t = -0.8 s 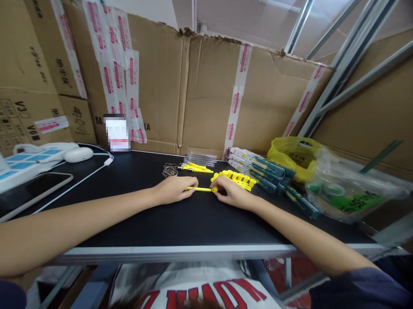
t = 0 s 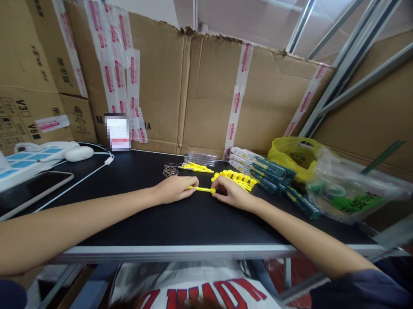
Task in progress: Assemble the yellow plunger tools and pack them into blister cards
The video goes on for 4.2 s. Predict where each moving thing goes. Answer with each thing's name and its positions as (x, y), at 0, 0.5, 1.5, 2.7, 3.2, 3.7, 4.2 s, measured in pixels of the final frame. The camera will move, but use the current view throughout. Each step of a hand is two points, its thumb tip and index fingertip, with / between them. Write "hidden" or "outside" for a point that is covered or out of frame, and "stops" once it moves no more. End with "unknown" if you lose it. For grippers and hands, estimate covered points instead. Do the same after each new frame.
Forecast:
yellow plunger rod with metal tip: (199, 189) (198, 190) (200, 189) (199, 190) (198, 192) (180, 162) (176, 159)
round yellow cap: (213, 191) (211, 191) (207, 191) (192, 188) hidden hidden hidden
left hand: (195, 190)/(194, 190) (196, 191)/(196, 191) (197, 191)/(197, 189) (190, 191)/(197, 189) (199, 195)/(199, 195) (181, 163)/(183, 163) (181, 159)/(178, 162)
right hand: (214, 195)/(214, 190) (210, 196)/(211, 190) (209, 194)/(212, 189) (208, 194)/(214, 196) (208, 196)/(212, 199) (208, 191)/(206, 190) (172, 171)/(174, 168)

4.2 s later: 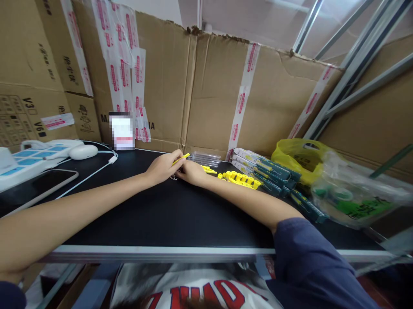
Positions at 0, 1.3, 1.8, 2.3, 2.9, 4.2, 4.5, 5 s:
yellow plunger rod with metal tip: (180, 160) (189, 183) (190, 186) stops
metal wire hook: (174, 177) (201, 185) hidden hidden hidden hidden hidden hidden
left hand: (185, 159)/(182, 162) (194, 183)/(193, 188) (195, 187)/(193, 193) (194, 189)/(192, 194) (197, 188)/(193, 192) (194, 188)/(192, 189) (195, 189)/(192, 189) (197, 190)/(192, 192)
right hand: (175, 172)/(177, 168) (202, 185)/(206, 186) (203, 189)/(206, 189) (202, 190)/(208, 191) stops

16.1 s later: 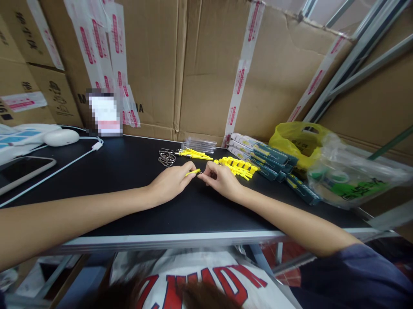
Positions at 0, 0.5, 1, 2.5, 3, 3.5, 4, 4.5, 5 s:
yellow plunger rod with metal tip: (190, 173) (193, 175) (194, 178) (192, 157) (190, 155) (186, 162) (186, 172) (182, 173) (184, 170)
round yellow cap: hidden hidden hidden (197, 164) (198, 172) (186, 178) (181, 185) (174, 185) (170, 185)
metal wire hook: hidden hidden hidden hidden (202, 184) (191, 185) (188, 191) (181, 192) (175, 190)
left hand: (195, 174)/(194, 175) (195, 178)/(196, 180) (197, 180)/(197, 182) (199, 160)/(196, 157) (196, 155)/(192, 154) (191, 152)/(190, 144) (195, 161)/(194, 152) (195, 163)/(194, 157) (196, 161)/(196, 162)
right hand: (199, 176)/(207, 179) (196, 181)/(206, 184) (198, 181)/(208, 179) (197, 176)/(205, 178) (197, 179)/(201, 185) (197, 178)/(203, 184) (235, 168)/(232, 165) (234, 168)/(233, 169) (220, 165)/(221, 164)

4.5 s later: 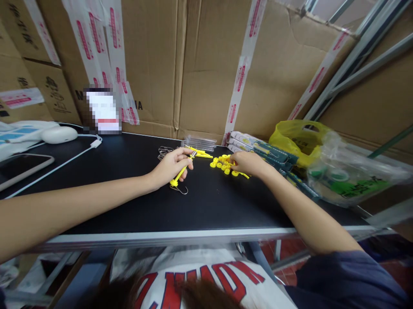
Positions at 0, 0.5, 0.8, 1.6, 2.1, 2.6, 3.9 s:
metal wire hook: (181, 190) (175, 188) (165, 194) (164, 199) stops
small yellow plastic pin: hidden (224, 166) (213, 164) (205, 164) stops
left hand: (194, 161)/(194, 155) (196, 158)/(196, 160) (198, 164)/(199, 171) (199, 169)/(194, 173) stops
right hand: (234, 166)/(233, 167) (219, 163)/(221, 162) (214, 167)/(215, 165) (206, 164)/(208, 164) (203, 167)/(205, 165) (204, 165)/(209, 165) (203, 166)/(209, 166)

